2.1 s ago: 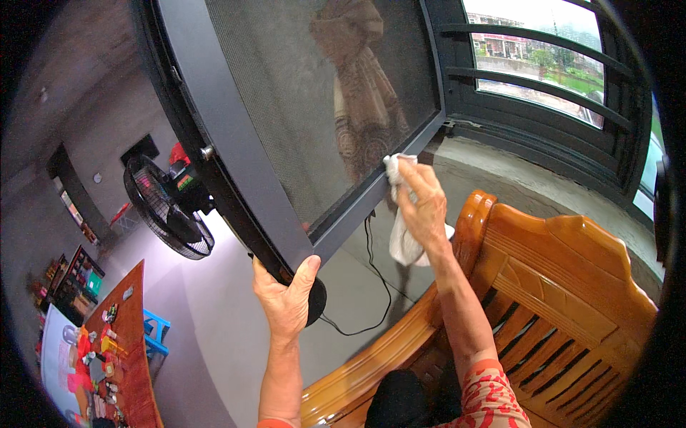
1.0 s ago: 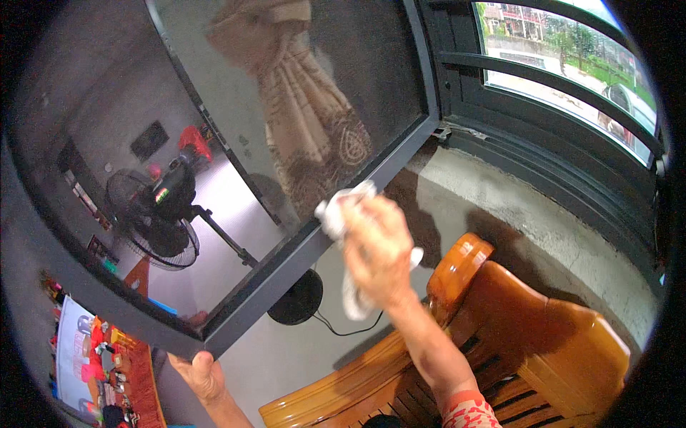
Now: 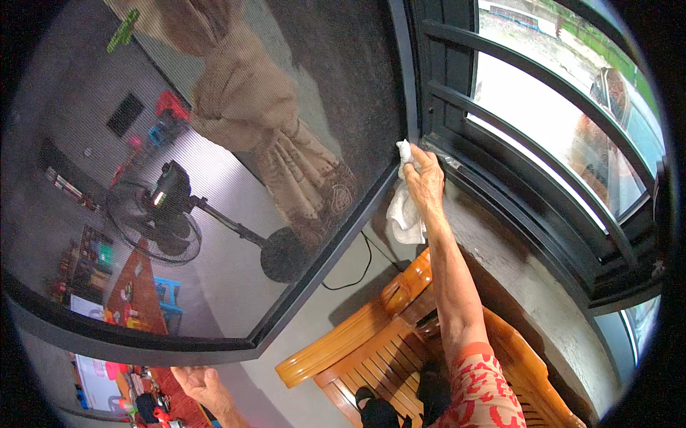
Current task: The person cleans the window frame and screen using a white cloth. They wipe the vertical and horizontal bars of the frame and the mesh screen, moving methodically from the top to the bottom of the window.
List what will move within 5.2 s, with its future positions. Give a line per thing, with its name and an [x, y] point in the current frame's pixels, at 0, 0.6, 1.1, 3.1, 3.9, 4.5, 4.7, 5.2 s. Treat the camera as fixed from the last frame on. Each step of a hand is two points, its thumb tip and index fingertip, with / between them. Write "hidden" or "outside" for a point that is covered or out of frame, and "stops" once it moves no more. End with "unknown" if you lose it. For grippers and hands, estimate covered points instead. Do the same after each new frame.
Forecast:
white cloth: [404, 201] [380, 230] [397, 207] [359, 253] [313, 336] [306, 325] [293, 348] [295, 355]
gray-framed mesh window screen: [209, 139] [209, 136] [213, 145] [205, 145] [191, 141] [185, 138] [183, 139] [133, 113]
left hand: [210, 369]/[173, 349] [185, 367]/[177, 356] [183, 370]/[188, 359] [191, 365]/[207, 368] [201, 358]/[198, 351] [202, 358]/[201, 355] [204, 357]/[200, 354] [178, 354]/[163, 339]
right hand: [408, 165]/[410, 147] [384, 194]/[388, 176] [408, 160]/[405, 156] [368, 215]/[382, 209] [318, 296]/[336, 272] [313, 290]/[331, 280] [290, 318]/[313, 304] [278, 323]/[282, 297]

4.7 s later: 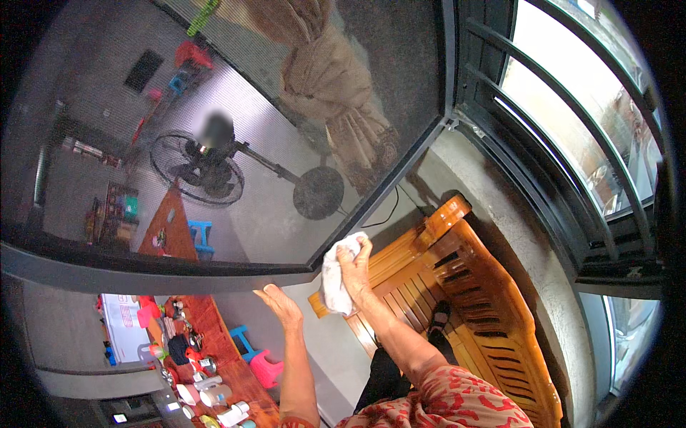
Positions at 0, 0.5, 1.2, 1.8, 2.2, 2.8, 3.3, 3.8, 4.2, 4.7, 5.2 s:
white cloth: [337, 275] [348, 276] [95, 271] hidden hidden hidden hidden [94, 276] [120, 267] [226, 306] [260, 136]
gray-framed mesh window screen: [241, 96] [197, 79] [105, 3] hidden hidden hidden hidden hidden [95, 12] [112, 21] [129, 36]
left hand: [263, 285]/[254, 285] [248, 283]/[229, 273] [147, 253]/[138, 236] [156, 254]/[162, 233] [162, 258]/[169, 235] [156, 263]/[164, 242] [160, 256]/[168, 232] [146, 244]/[162, 231] [146, 275]/[155, 224] [160, 262]/[143, 233] [173, 241]/[150, 236]
right hand: [337, 249]/[355, 238] [338, 250]/[339, 230] [120, 278]/[73, 278] unknown

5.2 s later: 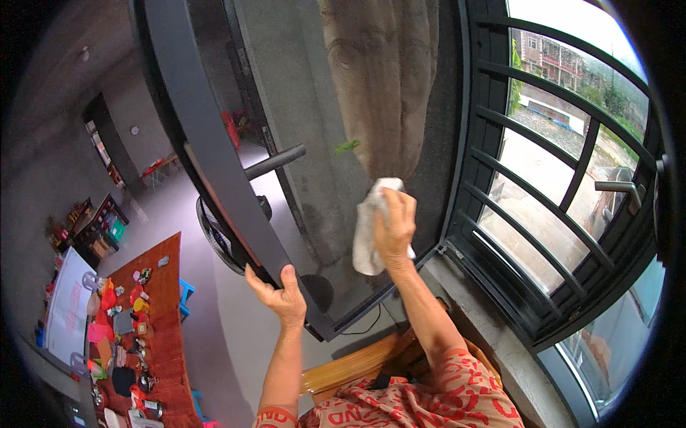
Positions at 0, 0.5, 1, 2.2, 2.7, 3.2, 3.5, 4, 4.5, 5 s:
white cloth: [371, 227] [460, 219] [467, 182] [456, 121] [455, 129] [454, 132] [456, 92] [453, 129] [450, 135] [444, 175]
gray-framed mesh window screen: [311, 128] [321, 112] [312, 105] [318, 90] [320, 97] [321, 96] [319, 97] [317, 98] [315, 98] [316, 105]
left hand: [285, 266]/[249, 259] [261, 257]/[225, 251] [236, 242]/[211, 241] [232, 209]/[216, 206] [234, 213]/[217, 209] [235, 211]/[219, 206] [236, 213]/[219, 208] [234, 214]/[216, 210] [238, 208]/[218, 206] [234, 211]/[214, 210]
right hand: [378, 211]/[384, 191] [470, 200]/[475, 184] [472, 166]/[476, 148] [456, 108]/[456, 92] [456, 119]/[457, 104] [454, 122]/[453, 107] [456, 77]/[457, 62] [458, 119]/[459, 101] [452, 127]/[453, 110] [449, 170]/[449, 155]

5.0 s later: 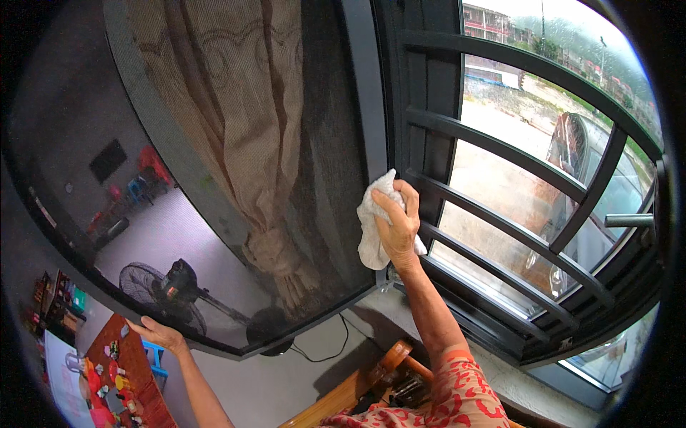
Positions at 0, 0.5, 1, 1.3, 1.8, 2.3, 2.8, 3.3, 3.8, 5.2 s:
white cloth: [373, 223] [373, 191] [373, 250] [377, 257] [371, 248] [377, 282] [375, 221] [389, 203] [382, 185] [366, 122]
gray-framed mesh window screen: [195, 150] [193, 146] [197, 153] [200, 156] [205, 167] [208, 164] [193, 143] [186, 128] [192, 131] [193, 118]
right hand: [379, 210]/[375, 193] [378, 175]/[375, 154] [378, 243]/[377, 226] [381, 244]/[380, 229] [375, 240]/[380, 228] [381, 269]/[385, 257] [388, 195]/[395, 178] [395, 173]/[397, 149] [392, 162]/[386, 134] [374, 93]/[376, 61]

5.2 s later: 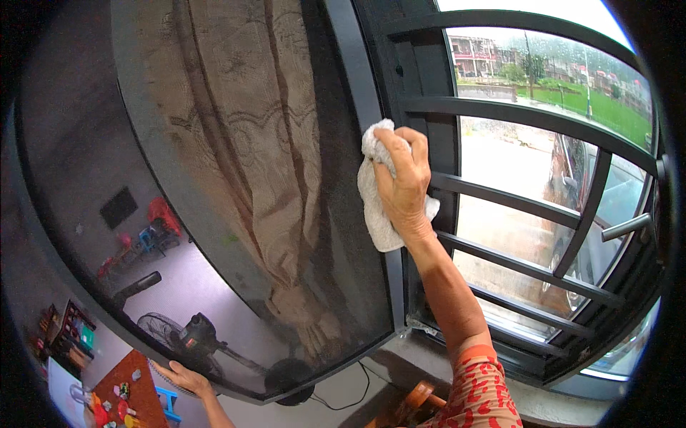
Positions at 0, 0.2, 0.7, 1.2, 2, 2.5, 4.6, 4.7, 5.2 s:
white cloth: [375, 190] [369, 145] [371, 149] [396, 212] [403, 213] [419, 182] [496, 212] [503, 213] [547, 275]
gray-framed mesh window screen: [209, 182] [204, 184] [209, 181] [209, 187] [208, 187] [208, 190] [217, 201] [217, 200] [220, 216]
left hand: [167, 361]/[150, 359] [166, 364]/[151, 361] [164, 365]/[148, 364] [165, 361]/[149, 359] [164, 360]/[149, 359] [164, 359]/[148, 359] [164, 356]/[149, 353] [164, 355]/[150, 352] [236, 379]/[214, 376]
right hand: [380, 162]/[380, 134] [368, 114]/[364, 84] [380, 118]/[384, 87] [404, 185]/[396, 158] [407, 207]/[400, 184] [425, 186]/[426, 172] [507, 202]/[509, 191] [513, 204]/[514, 192] [554, 260]/[562, 237]

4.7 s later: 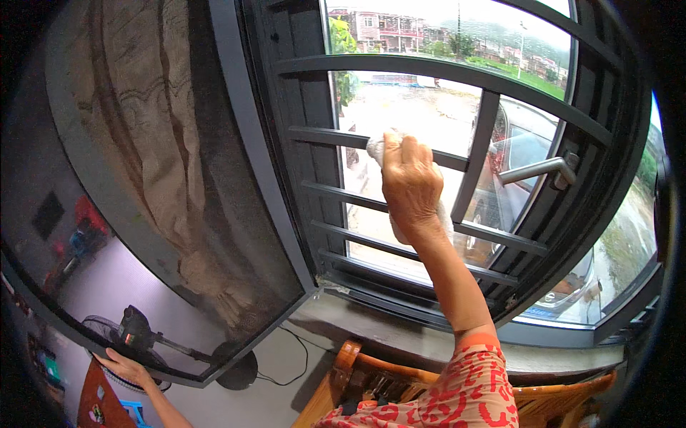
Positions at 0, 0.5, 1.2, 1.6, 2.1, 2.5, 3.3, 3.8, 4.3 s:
white cloth: [384, 160] [443, 220] [369, 215] [309, 203] [341, 220] [389, 235] [383, 226] [318, 219] [338, 249]
gray-framed mesh window screen: [126, 182] [126, 193] [139, 196] [146, 192] [146, 208] stops
left hand: [105, 349]/[93, 350] [167, 359]/[148, 359] [241, 357]/[232, 351] [258, 365]/[252, 359] [284, 357]/[282, 352] [317, 358]/[315, 354] [327, 366]/[325, 363] [317, 368]/[314, 365] [323, 363]/[319, 359]
right hand: [395, 151]/[395, 140] [450, 206]/[454, 182] [365, 210]/[361, 196] [307, 194]/[299, 180] [345, 204]/[340, 186] [394, 216]/[391, 197] [374, 213]/[367, 194] [314, 206]/[303, 191] [330, 239]/[327, 229]

